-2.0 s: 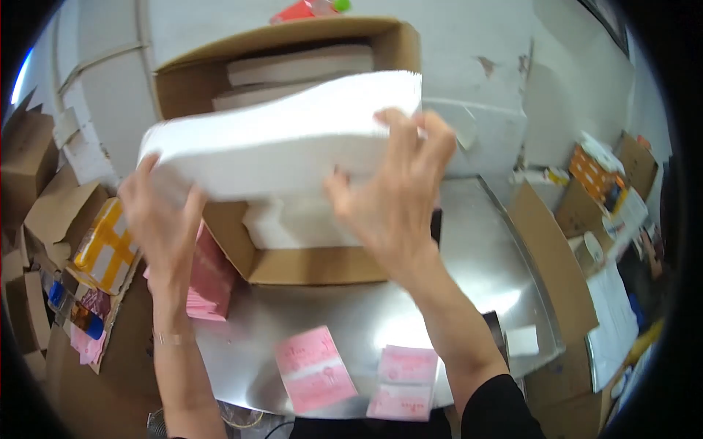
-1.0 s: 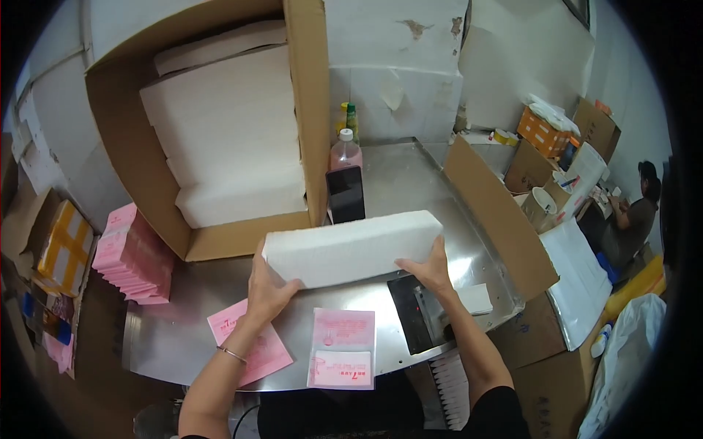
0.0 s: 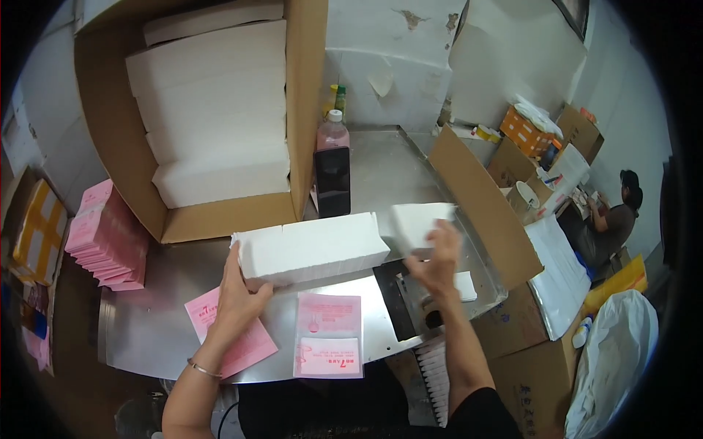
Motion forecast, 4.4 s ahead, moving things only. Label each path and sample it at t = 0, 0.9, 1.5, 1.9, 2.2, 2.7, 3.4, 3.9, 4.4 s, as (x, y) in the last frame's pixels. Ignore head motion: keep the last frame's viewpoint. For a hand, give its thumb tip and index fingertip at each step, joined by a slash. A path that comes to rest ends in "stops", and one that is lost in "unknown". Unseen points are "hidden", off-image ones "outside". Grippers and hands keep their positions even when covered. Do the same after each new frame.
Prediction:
white tissue stack: (311, 249) (311, 252) (298, 252) (318, 255) (369, 218) (427, 206) (435, 191) stops
white tissue stack: (422, 227) (475, 229) (475, 229) (475, 229) (475, 229) (487, 272) (472, 259) stops
white tissue stack: hidden (437, 216) (442, 223) (442, 223) (442, 223) (465, 247) (462, 233) stops
white tissue stack: hidden hidden (398, 203) (406, 219) (406, 219) (446, 225) (448, 211) stops
thin wad of white tissues: (465, 286) (465, 286) (465, 286) (461, 286) (495, 257) (493, 300) (495, 245) hidden hidden
left hand: (267, 284)/(241, 246) (284, 264)/(263, 235) (301, 270)/(270, 226) (319, 262)/(304, 232) (365, 216)/(363, 224) (416, 201)/(402, 196) (359, 339)/(365, 325) (334, 355)/(324, 330) (342, 344)/(330, 331)
right hand: (415, 254)/(428, 238) (430, 246)/(431, 226) (388, 241)/(389, 219) (437, 309)/(446, 287) (491, 264)/(491, 258) (479, 304)/(473, 303) (483, 269)/(485, 249) (469, 259)/(475, 259) (472, 257)/(475, 260)

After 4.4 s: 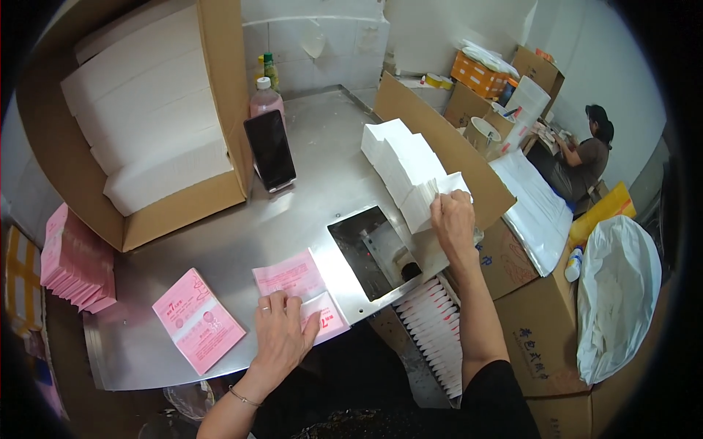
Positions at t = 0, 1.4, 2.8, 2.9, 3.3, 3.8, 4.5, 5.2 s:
pink tissue wrapper: (300, 296) (391, 255) hidden hidden hidden hidden hidden hidden
pink tissue wrapper: hidden (205, 303) (325, 297) (322, 292) (305, 289) (319, 282) (325, 292) (369, 262)
thin wad of white tissues: hidden hidden (360, 244) (319, 320) hidden hidden hidden hidden
left hand: (315, 316)/(298, 304) (213, 319)/(198, 291) (327, 320)/(321, 301) (321, 326)/(307, 292) (312, 311)/(300, 280) (332, 314)/(306, 292) (328, 311)/(315, 297) (273, 340)/(274, 331)
right hand: (435, 200)/(439, 204) (430, 202)/(435, 202) (380, 270)/(372, 251) (332, 328)/(317, 313) (396, 237)/(396, 217) (432, 204)/(435, 201) (423, 219)/(423, 200) (380, 256)/(387, 256)

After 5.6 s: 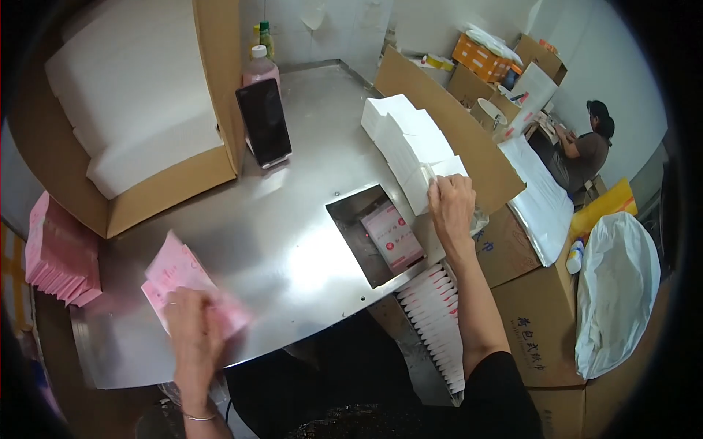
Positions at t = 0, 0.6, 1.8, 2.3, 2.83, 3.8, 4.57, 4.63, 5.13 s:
pink tissue wrapper: (198, 285) (311, 282) (309, 274) (325, 242) (386, 237) hidden hidden hidden hidden
pink tissue wrapper: hidden hidden hidden hidden (192, 295) (302, 280) (323, 274) (326, 269) hidden
thin wad of white tissues: hidden hidden hidden hidden hidden hidden (324, 304) (327, 287) hidden
left hand: (217, 319)/(217, 303) (317, 300)/(315, 292) (318, 295)/(301, 278) (317, 309)/(317, 265) (194, 331)/(188, 311) (303, 301)/(298, 269) (313, 311)/(306, 267) (321, 313)/(319, 265) (215, 342)/(211, 327)
right hand: (431, 186)/(436, 181) (436, 185)/(438, 181) (434, 192)/(437, 180) (322, 259)/(320, 243) (426, 195)/(430, 188) (391, 226)/(390, 208) (331, 341)/(315, 324) (330, 306)/(320, 287) (394, 219)/(396, 207)

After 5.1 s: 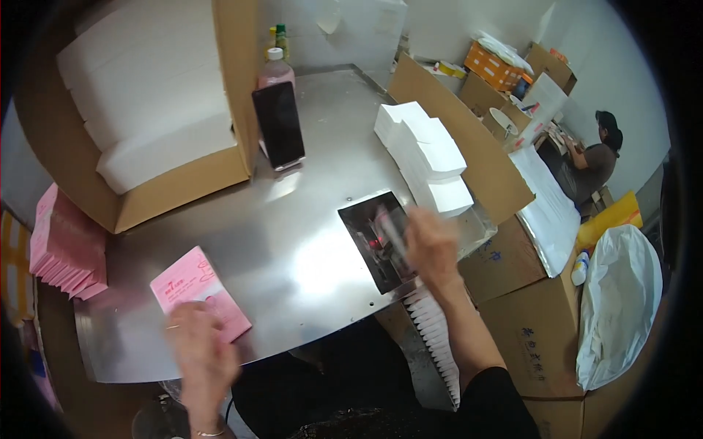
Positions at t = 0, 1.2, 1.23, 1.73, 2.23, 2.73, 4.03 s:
pink tissue wrapper: (201, 294) (324, 272) (323, 275) (336, 277) (340, 280) (329, 244) hidden
left hand: (223, 339)/(221, 324) (334, 298)/(322, 264) (337, 300)/(325, 266) (342, 297)/(324, 282) (334, 295)/(326, 280) (330, 307)/(326, 263) (338, 303)/(322, 262)
right hand: (409, 224)/(411, 212) (432, 210)/(436, 200) (436, 207)/(440, 201) (442, 205)/(442, 206) (445, 208)/(444, 197) (332, 251)/(329, 242) (321, 294)/(315, 275)

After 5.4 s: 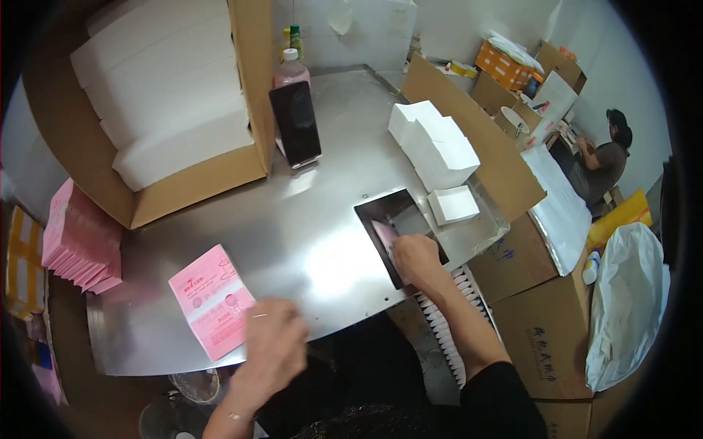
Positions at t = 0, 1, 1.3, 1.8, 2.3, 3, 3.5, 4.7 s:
pink tissue wrapper: (213, 301) (336, 258) (334, 268) (351, 279) (385, 235) (421, 253) hidden hidden
pink tissue wrapper: hidden hidden hidden hidden (217, 303) (217, 277) (334, 273) (336, 262)
thin wad of white tissues: hidden hidden (449, 199) (406, 223) hidden hidden hidden hidden
left hand: (295, 338)/(302, 334) (349, 304)/(335, 262) (340, 295)/(322, 264) (355, 314)/(347, 286) (325, 338)/(332, 299) (216, 298)/(213, 287) (337, 309)/(319, 268) (340, 295)/(323, 275)
right hand: (400, 252)/(399, 252) (339, 286)/(335, 275) (440, 211)/(446, 205) (417, 241)/(415, 220) (386, 235)/(386, 237) (443, 216)/(445, 216) (345, 292)/(337, 272) (436, 162)/(438, 156)

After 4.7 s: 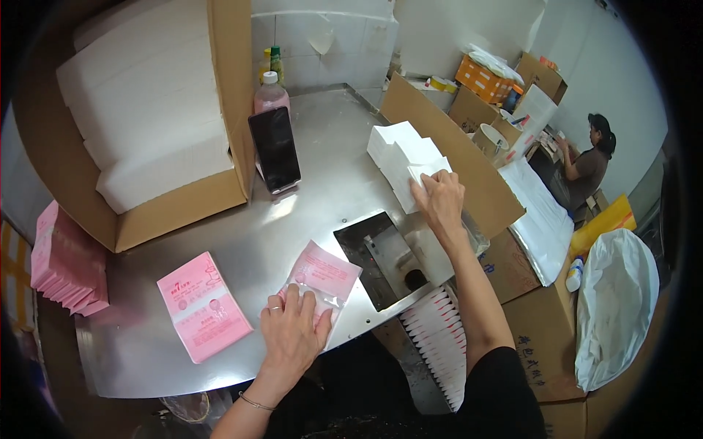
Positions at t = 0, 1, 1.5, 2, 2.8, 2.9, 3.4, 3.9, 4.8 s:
white tissue stack: (423, 184) (423, 184) (423, 184) (423, 184) (434, 218) stops
pink tissue wrapper: (321, 285) (332, 298) (322, 264) (393, 263) hidden hidden hidden hidden hidden
pink tissue wrapper: hidden hidden (202, 306) (204, 301) (300, 297) (312, 299) (332, 284) (321, 290) (325, 288)
left hand: (326, 316)/(309, 298) (333, 322)/(329, 301) (326, 321)/(320, 277) (209, 340)/(203, 319) (306, 316)/(301, 313) (320, 323)/(317, 315) (332, 310)/(313, 270) (348, 319)/(315, 297) (334, 330)/(326, 282)
right hand: (417, 184)/(420, 178) (426, 187)/(426, 175) (321, 280)/(319, 268) (414, 196)/(427, 178) (434, 223)/(436, 216) (439, 224)/(438, 210) (317, 303)/(313, 293) (430, 223)/(433, 219) (324, 299)/(315, 281)

